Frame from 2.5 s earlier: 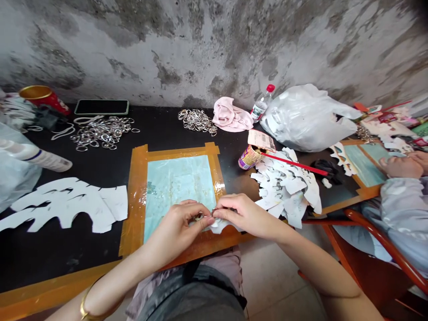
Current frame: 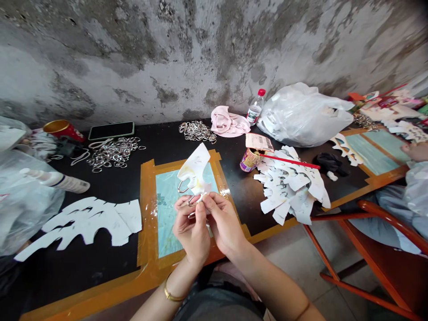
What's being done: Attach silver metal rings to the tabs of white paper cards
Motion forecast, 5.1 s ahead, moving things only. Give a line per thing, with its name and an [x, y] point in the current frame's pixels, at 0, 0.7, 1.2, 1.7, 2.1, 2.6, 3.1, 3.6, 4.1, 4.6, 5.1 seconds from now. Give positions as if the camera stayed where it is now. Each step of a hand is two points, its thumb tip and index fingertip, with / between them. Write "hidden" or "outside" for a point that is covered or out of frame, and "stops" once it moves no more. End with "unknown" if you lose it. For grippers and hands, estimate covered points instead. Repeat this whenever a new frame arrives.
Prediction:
white notched paper card with silver rings: [199, 183] [182, 195] [190, 194] [201, 200] [201, 200] [208, 198] [211, 197] [219, 202] [220, 191] [227, 193] [229, 196]
left hand: [199, 204]/[202, 207] [202, 208]/[198, 202] [200, 201]/[203, 197] [210, 204]/[212, 207] [211, 206]/[216, 205] [207, 207]/[210, 206] [201, 201]/[209, 205] [214, 213]/[223, 216] [208, 208]/[199, 197] [212, 219]/[211, 221] [210, 211]/[208, 216]
right hand: [202, 197]/[202, 203] [206, 209]/[210, 218] [208, 211]/[210, 219] [214, 209]/[209, 214] [220, 197]/[214, 217] [215, 202]/[218, 213] [213, 194]/[215, 209] [219, 181]/[216, 192] [210, 205]/[214, 187] [211, 212]/[220, 195] [211, 216]/[218, 196]

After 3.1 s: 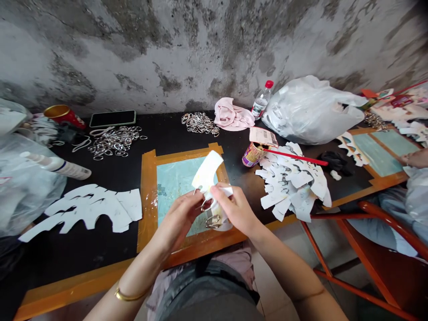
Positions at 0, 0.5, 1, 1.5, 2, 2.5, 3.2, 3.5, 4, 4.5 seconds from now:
white notched paper card with silver rings: [211, 189] [220, 195] [221, 184] [228, 186] [230, 189] [261, 237] [212, 208] [217, 204] [214, 204] [217, 212]
left hand: [201, 193]/[209, 197] [214, 205]/[223, 209] [208, 200]/[199, 189] [211, 211]/[211, 214] [210, 203]/[208, 208] [207, 236]/[218, 217] [206, 205]/[204, 199] [197, 197]/[214, 209] [213, 214]/[220, 207] [217, 219]/[215, 214]
right hand: [213, 187]/[215, 202] [220, 174]/[216, 184] [210, 198]/[215, 179] [211, 204]/[220, 188] [211, 209]/[219, 189] [224, 231]/[232, 233] [213, 204]/[213, 198] [212, 212]/[208, 203] [213, 210]/[213, 195] [221, 207]/[218, 209]

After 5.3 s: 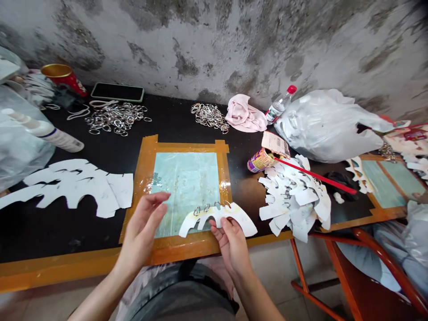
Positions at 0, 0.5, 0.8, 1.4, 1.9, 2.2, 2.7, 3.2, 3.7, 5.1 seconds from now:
white notched paper card with silver rings: [217, 214] [207, 220] [213, 221] [204, 214] [198, 212] [196, 210] [197, 214] [191, 217] [192, 216] [203, 211]
left hand: [170, 206]/[176, 204] [207, 216]/[204, 221] [204, 221]/[202, 225] [205, 218]/[204, 221] [205, 217]/[203, 214] [203, 216]/[202, 217] [206, 220]/[209, 217] [201, 215]/[202, 214] [202, 215]/[205, 211] [210, 218]/[210, 224]
right hand: [223, 217]/[224, 215] [218, 229]/[216, 222] [220, 229]/[216, 225] [224, 232]/[217, 232] [212, 211]/[208, 211] [209, 209]/[205, 208] [208, 210]/[205, 214] [208, 218]/[202, 221] [206, 215]/[205, 216] [214, 217]/[212, 217]

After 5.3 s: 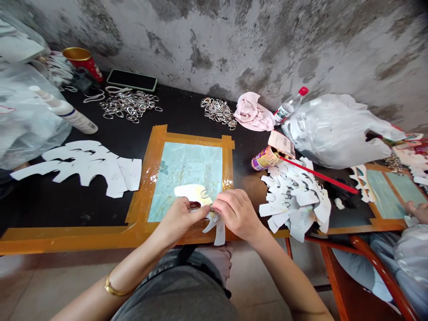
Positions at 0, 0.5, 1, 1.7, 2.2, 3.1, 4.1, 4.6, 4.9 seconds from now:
white notched paper card with silver rings: [205, 199] [210, 200] [210, 196] [216, 193] [221, 201] [214, 202] [212, 203] [212, 199] [214, 197]
left hand: [213, 207]/[210, 210] [215, 206]/[214, 209] [214, 199]/[215, 198] [210, 213]/[208, 204] [217, 206]/[222, 207] [217, 211]/[219, 204] [211, 210]/[211, 211] [212, 208]/[209, 207] [215, 208]/[216, 205]
right hand: [216, 206]/[214, 205] [218, 200]/[216, 202] [225, 197]/[219, 191] [220, 195]/[216, 196] [220, 208]/[222, 205] [212, 207]/[215, 204] [212, 206]/[214, 202] [221, 202]/[220, 203] [216, 215]/[211, 216]

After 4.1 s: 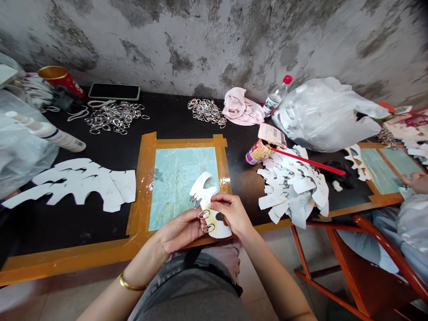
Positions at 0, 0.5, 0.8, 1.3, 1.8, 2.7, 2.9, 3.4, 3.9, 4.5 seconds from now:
left hand: [208, 211]/[209, 212] [209, 209]/[206, 209] [212, 208]/[213, 205] [215, 214]/[215, 213] [215, 215]/[215, 210] [212, 212]/[213, 213] [210, 211]/[215, 214] [215, 215]/[218, 217] stops
right hand: [209, 207]/[210, 203] [217, 201]/[216, 202] [213, 215]/[209, 217] [218, 217]/[216, 217] [221, 215]/[217, 213] [216, 214]/[216, 216] [219, 211]/[218, 215] [218, 218]/[221, 220] [215, 216]/[218, 220] [218, 218]/[214, 220]

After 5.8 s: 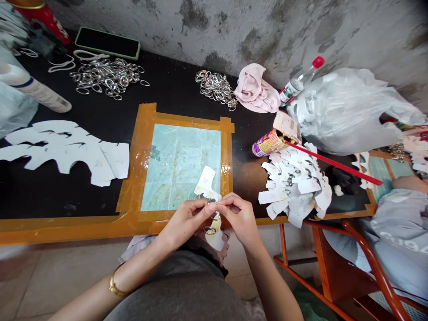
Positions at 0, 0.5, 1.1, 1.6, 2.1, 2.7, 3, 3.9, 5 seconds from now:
white notched paper card with silver rings: [212, 197] [213, 193] [215, 195] [214, 194] [216, 179] [215, 173] [214, 179] stops
left hand: [218, 208]/[213, 221] [222, 214]/[216, 220] [223, 212]/[220, 216] [219, 210]/[213, 216] [211, 185]/[209, 189] [209, 184]/[206, 186] [211, 189]/[210, 189] [215, 195]/[210, 197] [208, 179]/[205, 177]
right hand: [216, 205]/[217, 208] [219, 206]/[225, 203] [221, 203]/[222, 203] [217, 204]/[220, 200] [215, 197]/[217, 195] [210, 188]/[210, 189] [214, 192]/[217, 194] [219, 192]/[220, 199] [229, 179]/[238, 178]

